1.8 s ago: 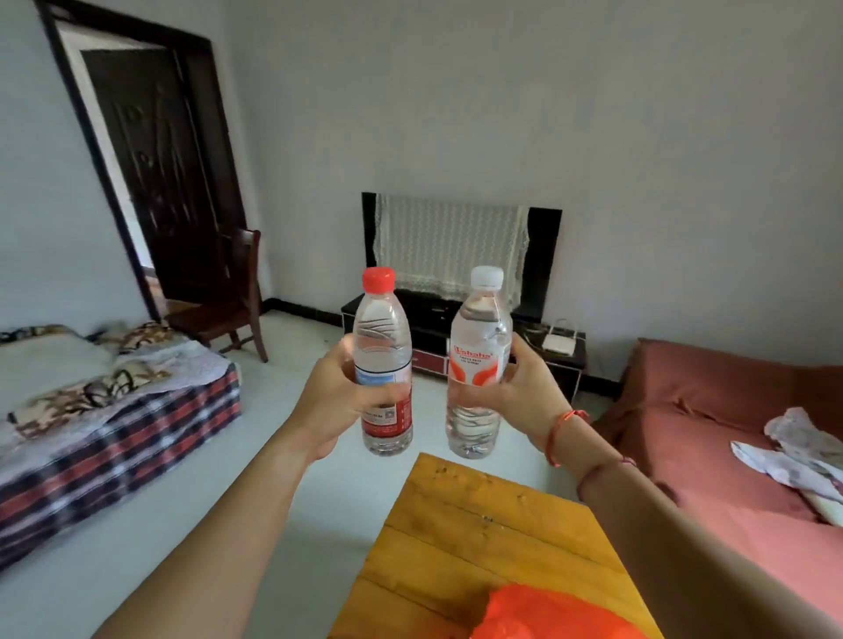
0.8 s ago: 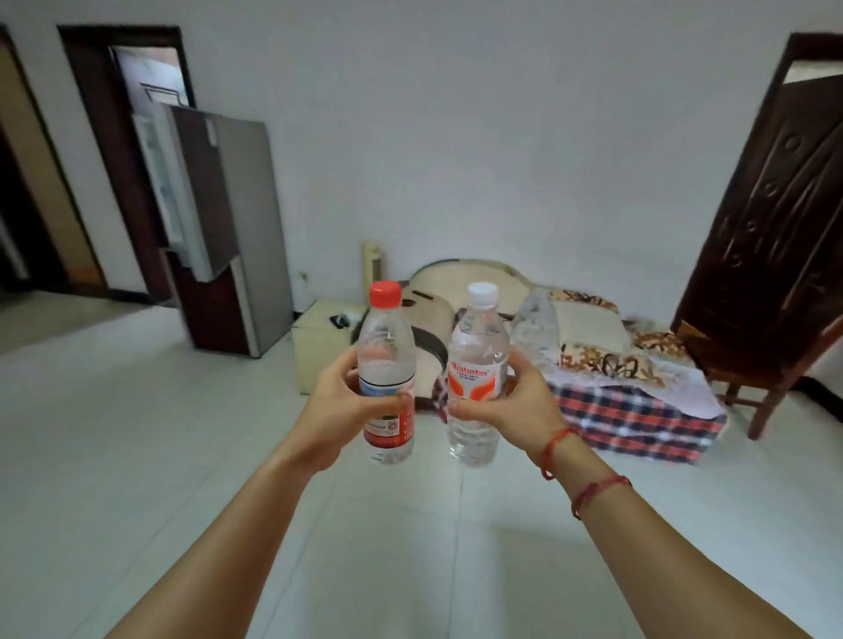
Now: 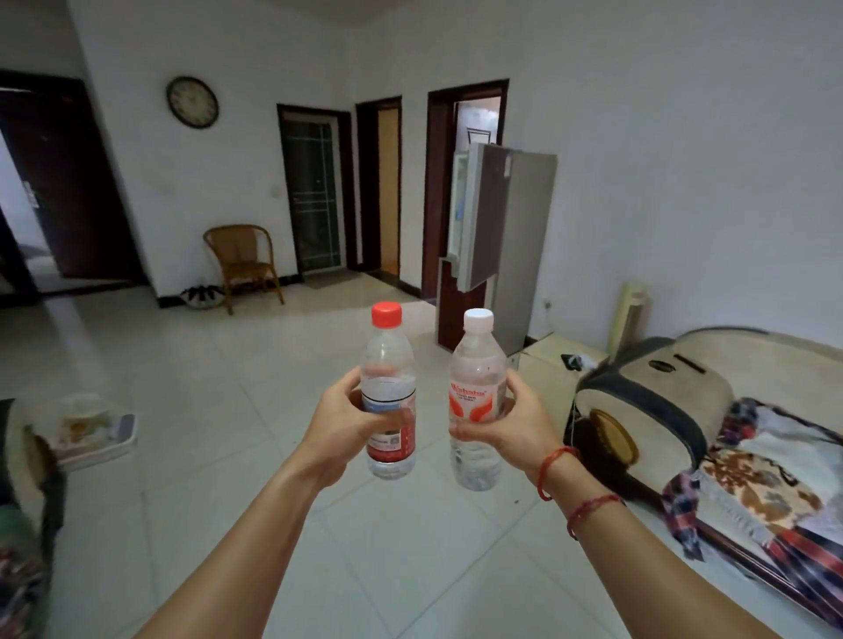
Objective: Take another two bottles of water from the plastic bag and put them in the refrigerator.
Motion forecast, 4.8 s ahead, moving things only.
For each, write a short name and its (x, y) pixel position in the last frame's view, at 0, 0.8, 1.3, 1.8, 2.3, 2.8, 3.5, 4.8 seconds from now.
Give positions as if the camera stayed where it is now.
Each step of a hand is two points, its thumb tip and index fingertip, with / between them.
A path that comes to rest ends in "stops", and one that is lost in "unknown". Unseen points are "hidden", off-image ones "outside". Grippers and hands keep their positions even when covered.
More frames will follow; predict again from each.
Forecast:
red-capped water bottle: (389, 393) (346, 323) (334, 285) (343, 255) (340, 243) (344, 228) (361, 217) (430, 212)
white-capped water bottle: (477, 401) (405, 321) (378, 286) (375, 256) (366, 245) (365, 231) (379, 221) (440, 215)
left hand: (406, 424)/(400, 380) (361, 336)/(351, 314) (343, 295)/(336, 279) (351, 260)/(346, 250) (345, 248)/(341, 240) (348, 232)/(346, 224) (363, 220)/(361, 213) (428, 215)/(431, 210)
right hand: (452, 434)/(472, 385) (386, 336)/(403, 311) (364, 300)/(378, 282) (366, 264)/(374, 251) (358, 252)/(365, 241) (357, 236)/(365, 229) (372, 224)/(379, 218) (434, 218)/(442, 213)

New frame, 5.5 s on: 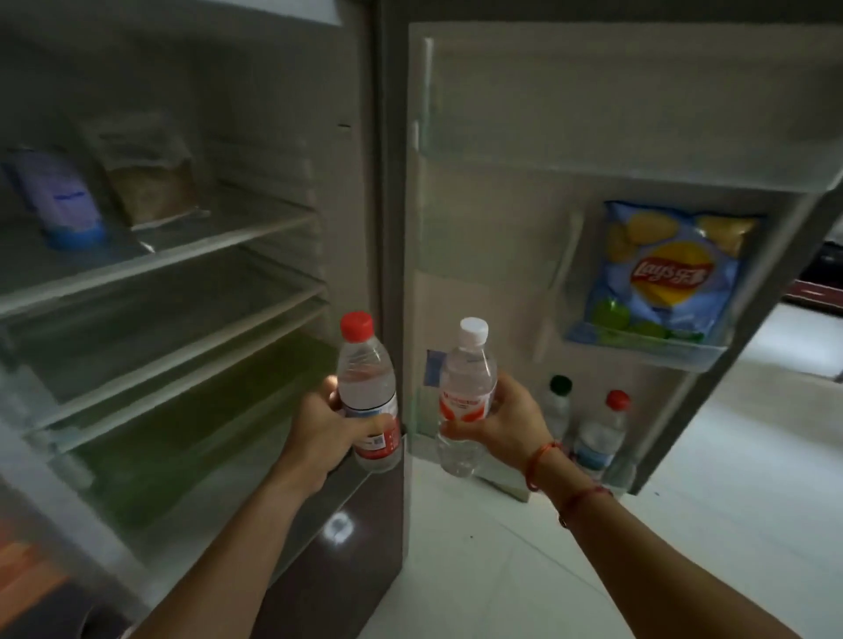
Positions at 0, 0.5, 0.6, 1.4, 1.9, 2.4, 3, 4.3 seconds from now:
red-capped water bottle: (369, 395) (426, 384) (426, 379) (444, 372) (449, 396) stops
white-capped water bottle: (466, 398) (522, 407) (518, 403) (491, 389) (487, 409) (488, 412) (487, 402) (487, 402)
left hand: (391, 428)/(371, 388) (442, 417)/(433, 362) (441, 412)/(433, 358) (456, 396)/(447, 355) (461, 417)/(453, 381) (454, 421)/(448, 385) (456, 403)/(444, 368) (630, 460)/(608, 396)
right hand: (439, 428)/(464, 380) (487, 429)/(524, 386) (485, 427)/(520, 384) (466, 405)/(493, 375) (467, 425)/(492, 399) (467, 431)/(493, 405) (470, 406)/(501, 392) (673, 452)/(715, 411)

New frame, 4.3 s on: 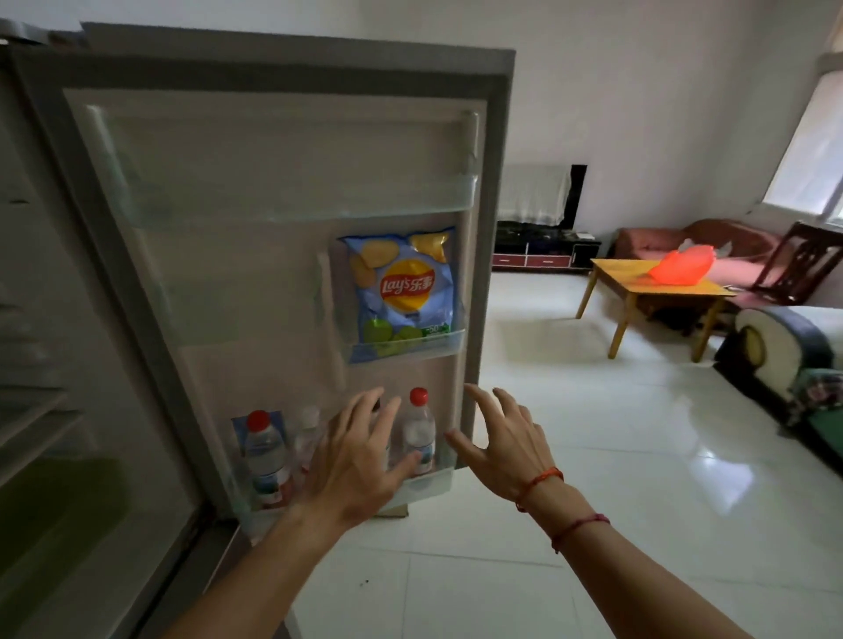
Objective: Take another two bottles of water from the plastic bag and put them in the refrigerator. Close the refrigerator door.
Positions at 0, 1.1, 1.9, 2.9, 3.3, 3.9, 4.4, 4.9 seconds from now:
maroon upper refrigerator door: (310, 290) (310, 290) (310, 290) (310, 290) (310, 290) (322, 287) (339, 316) (320, 357)
left hand: (418, 450)/(393, 401) (437, 425)/(416, 383) (475, 433)/(423, 392) (539, 329)/(522, 301) (516, 321)/(498, 287) (515, 337)/(507, 291) (545, 421)/(535, 349) (538, 589)/(468, 514)
right hand: (448, 427)/(469, 381) (472, 414)/(493, 373) (515, 421)/(522, 371) (496, 359)/(503, 327) (472, 351)/(487, 312) (478, 357)/(495, 323) (512, 411)/(509, 370) (475, 570)/(450, 462)

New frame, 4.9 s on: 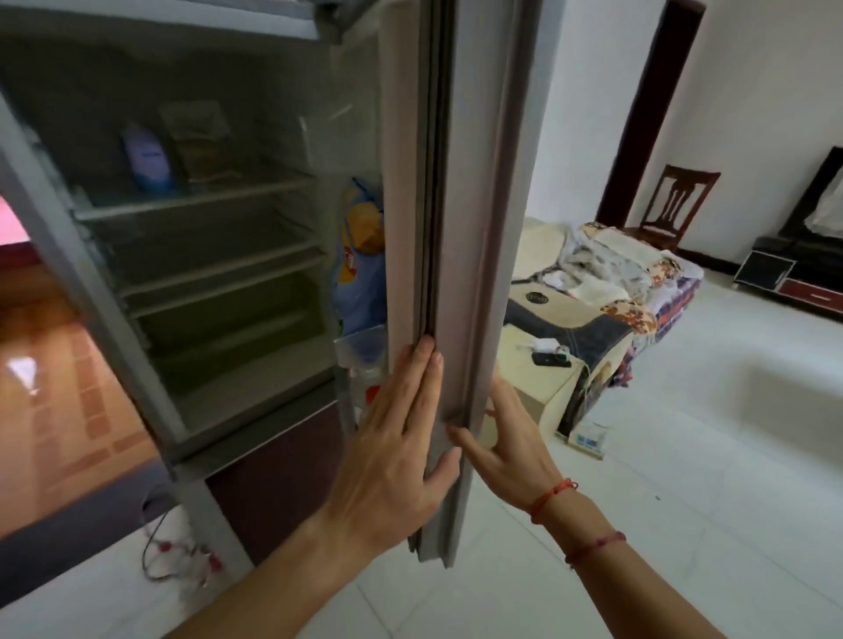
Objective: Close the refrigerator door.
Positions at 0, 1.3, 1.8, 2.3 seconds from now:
maroon upper refrigerator door: (441, 250) (275, 212) stops
left hand: (465, 443)/(433, 350) (105, 354)/(78, 318) (60, 317)/(71, 302) (74, 311)/(75, 290)
right hand: (448, 423)/(475, 350) (171, 342)/(167, 258) (147, 312)/(132, 242) (149, 310)/(135, 242)

